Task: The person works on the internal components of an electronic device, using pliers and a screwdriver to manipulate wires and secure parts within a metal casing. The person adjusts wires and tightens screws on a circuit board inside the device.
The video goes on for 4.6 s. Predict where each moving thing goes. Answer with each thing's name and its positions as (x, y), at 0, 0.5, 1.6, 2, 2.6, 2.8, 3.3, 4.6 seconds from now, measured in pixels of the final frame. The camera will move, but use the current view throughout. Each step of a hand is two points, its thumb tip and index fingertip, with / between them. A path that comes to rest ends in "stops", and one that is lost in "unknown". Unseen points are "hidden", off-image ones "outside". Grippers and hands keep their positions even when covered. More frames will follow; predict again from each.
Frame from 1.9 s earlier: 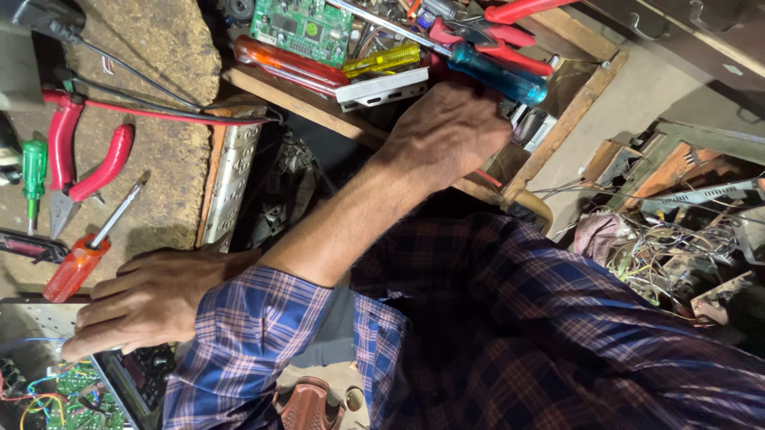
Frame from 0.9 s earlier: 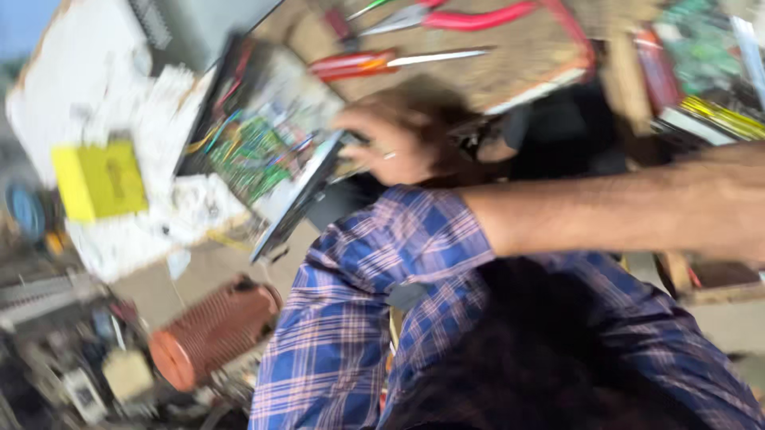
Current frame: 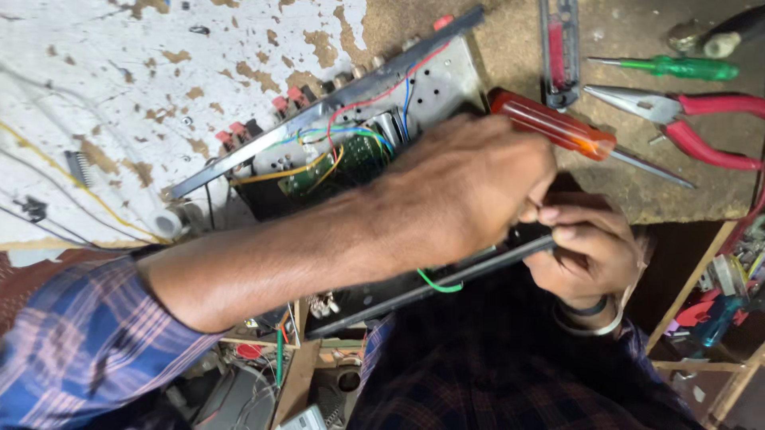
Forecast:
open metal electronic device with circuit board: (353, 185) (354, 201) (355, 205) (354, 202) (355, 205) (358, 204) (358, 188) (358, 198)
left hand: (514, 192)/(515, 197) (522, 211)/(514, 206) (533, 216)/(529, 188) (528, 247)/(512, 213) (527, 230)/(517, 206) (534, 230)/(527, 201) (528, 225)/(510, 211) (509, 229)/(510, 202)
right hand: (521, 216)/(561, 229) (501, 247)/(567, 246) (526, 257)/(586, 253) (524, 263)/(579, 252) (546, 262)/(579, 250) (549, 261)/(575, 249) (526, 234)/(568, 240) (523, 240)/(571, 245)

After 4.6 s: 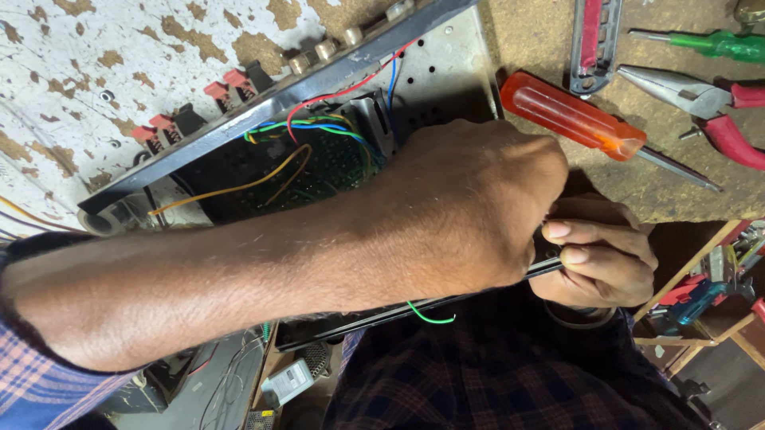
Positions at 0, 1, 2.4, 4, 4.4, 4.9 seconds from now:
open metal electronic device with circuit board: (335, 185) (339, 183) (394, 148) (377, 136) (376, 153) (371, 177)
orange-red handled screwdriver: (612, 136) (612, 136) (640, 242) (621, 254) (598, 248) (586, 283)
left hand: (511, 237)/(515, 206) (513, 240)/(517, 216) (538, 123)/(528, 122) (562, 113)/(560, 117) (564, 163)/(582, 158) (564, 195)/(571, 181)
right hand: (519, 240)/(573, 252) (544, 250)/(579, 252) (672, 320)/(697, 310) (619, 337)/(654, 316) (615, 329)/(609, 292) (622, 348)/(568, 332)

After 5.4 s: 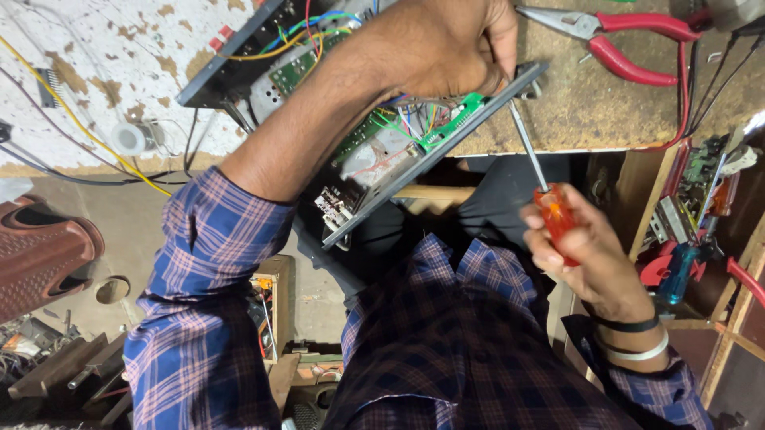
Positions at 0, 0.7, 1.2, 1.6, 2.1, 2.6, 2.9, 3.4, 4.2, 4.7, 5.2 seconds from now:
open metal electronic device with circuit board: (356, 98) (354, 90) (351, 85) (347, 82) (348, 81) (346, 79) (343, 78) (338, 71) (340, 79) (345, 99) (345, 99)
orange-red handled screwdriver: (546, 193) (551, 186) (554, 178) (551, 177) (556, 176) (554, 174) (554, 172) (552, 167) (549, 182) (683, 66) outside
left hand: (495, 90)/(502, 77) (491, 79)/(501, 70) (491, 77)/(498, 69) (487, 76)/(495, 66) (489, 75)/(497, 66) (487, 71)/(497, 64) (485, 69)/(496, 62) (483, 74)/(493, 65) (479, 71)/(491, 65) (238, 238)/(237, 242) (389, 331)/(388, 331)
right hand: (556, 218)/(534, 208) (576, 200)/(561, 204) (573, 201)/(551, 194) (574, 198)/(558, 190) (569, 206)/(566, 193) (579, 189)/(550, 193) (562, 198)/(551, 189) (576, 179)/(541, 188) (562, 201)/(555, 180) (668, 105)/(698, 75) (677, 72)/(676, 74)

